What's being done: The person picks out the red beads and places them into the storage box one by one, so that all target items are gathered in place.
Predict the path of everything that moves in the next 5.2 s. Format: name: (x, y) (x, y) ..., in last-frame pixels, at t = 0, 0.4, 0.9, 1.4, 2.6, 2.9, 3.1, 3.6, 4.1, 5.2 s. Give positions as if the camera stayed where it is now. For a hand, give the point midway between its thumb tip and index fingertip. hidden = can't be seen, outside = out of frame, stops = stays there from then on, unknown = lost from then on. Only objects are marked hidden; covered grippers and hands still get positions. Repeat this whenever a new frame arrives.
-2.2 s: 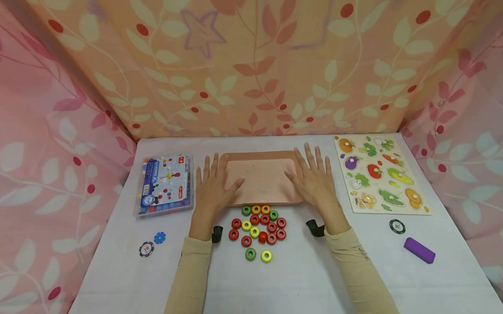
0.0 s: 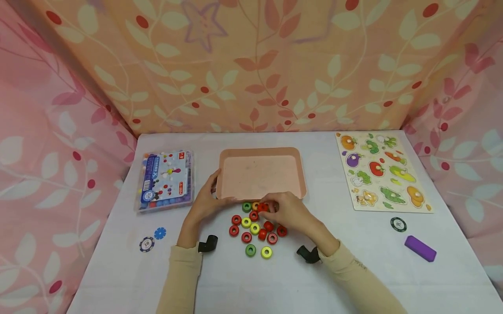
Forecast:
red bead: (263, 208) (263, 186) (256, 182) stops
red bead: (254, 215) (254, 215) (254, 215) (254, 215) (262, 190) (268, 181) stops
right hand: (259, 211) (260, 189) (253, 184) (250, 209) (260, 192) (264, 183) (264, 182) (249, 195) (233, 224) (235, 216)

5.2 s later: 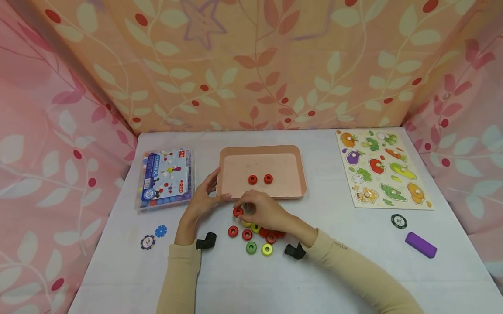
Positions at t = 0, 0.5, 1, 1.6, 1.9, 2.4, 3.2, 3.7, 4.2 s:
red bead: (237, 212) (268, 172) (275, 172) stops
red bead: (233, 231) (233, 231) (233, 231) (233, 231) (233, 231) (236, 214) (272, 176) (278, 177) (282, 179)
right hand: (236, 214) (266, 172) (271, 172) (237, 213) (230, 235) (232, 218) (263, 181) (263, 181) (263, 213)

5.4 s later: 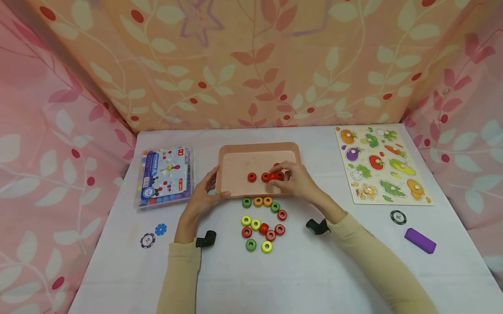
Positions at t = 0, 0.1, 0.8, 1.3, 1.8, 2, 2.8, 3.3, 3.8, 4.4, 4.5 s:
red bead: (282, 215) (282, 215) (282, 215) (282, 215) (282, 215) (282, 215) (274, 170) (273, 174) stops
right hand: (270, 180) (270, 180) (269, 183) (274, 200) (282, 218) (280, 218) (273, 171) (270, 175) (259, 197) (261, 231) (261, 229)

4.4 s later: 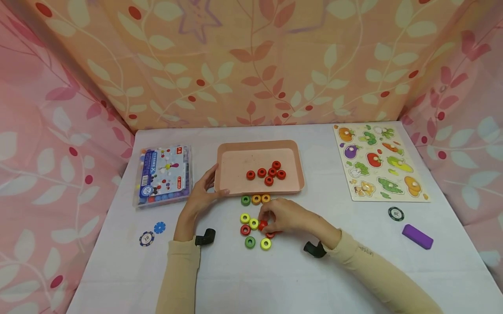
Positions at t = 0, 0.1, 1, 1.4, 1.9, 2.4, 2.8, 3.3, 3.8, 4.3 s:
red bead: (263, 225) (263, 223) (262, 179) stops
red bead: (270, 234) (270, 234) (270, 234) (270, 234) (270, 234) (270, 231) (266, 203) (267, 177) (266, 171) hidden
right hand: (260, 229) (260, 226) (260, 182) (262, 185) (267, 227) (269, 234) (265, 209) (265, 181) (264, 173) (261, 184)

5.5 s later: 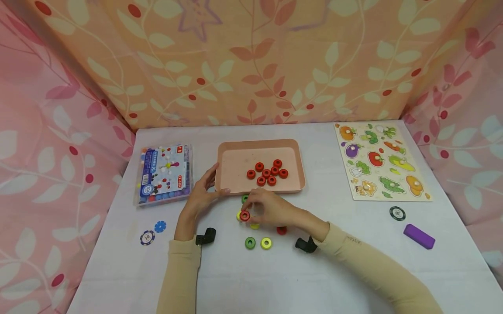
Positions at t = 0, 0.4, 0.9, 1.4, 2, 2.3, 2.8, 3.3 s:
red bead: (244, 215) (256, 175) stops
red bead: (281, 229) (281, 229) (281, 229) (281, 229) (281, 229) (281, 227) (281, 177) (279, 174)
right hand: (244, 218) (255, 179) (257, 174) (260, 185) (279, 230) (280, 231) (280, 182) (279, 178)

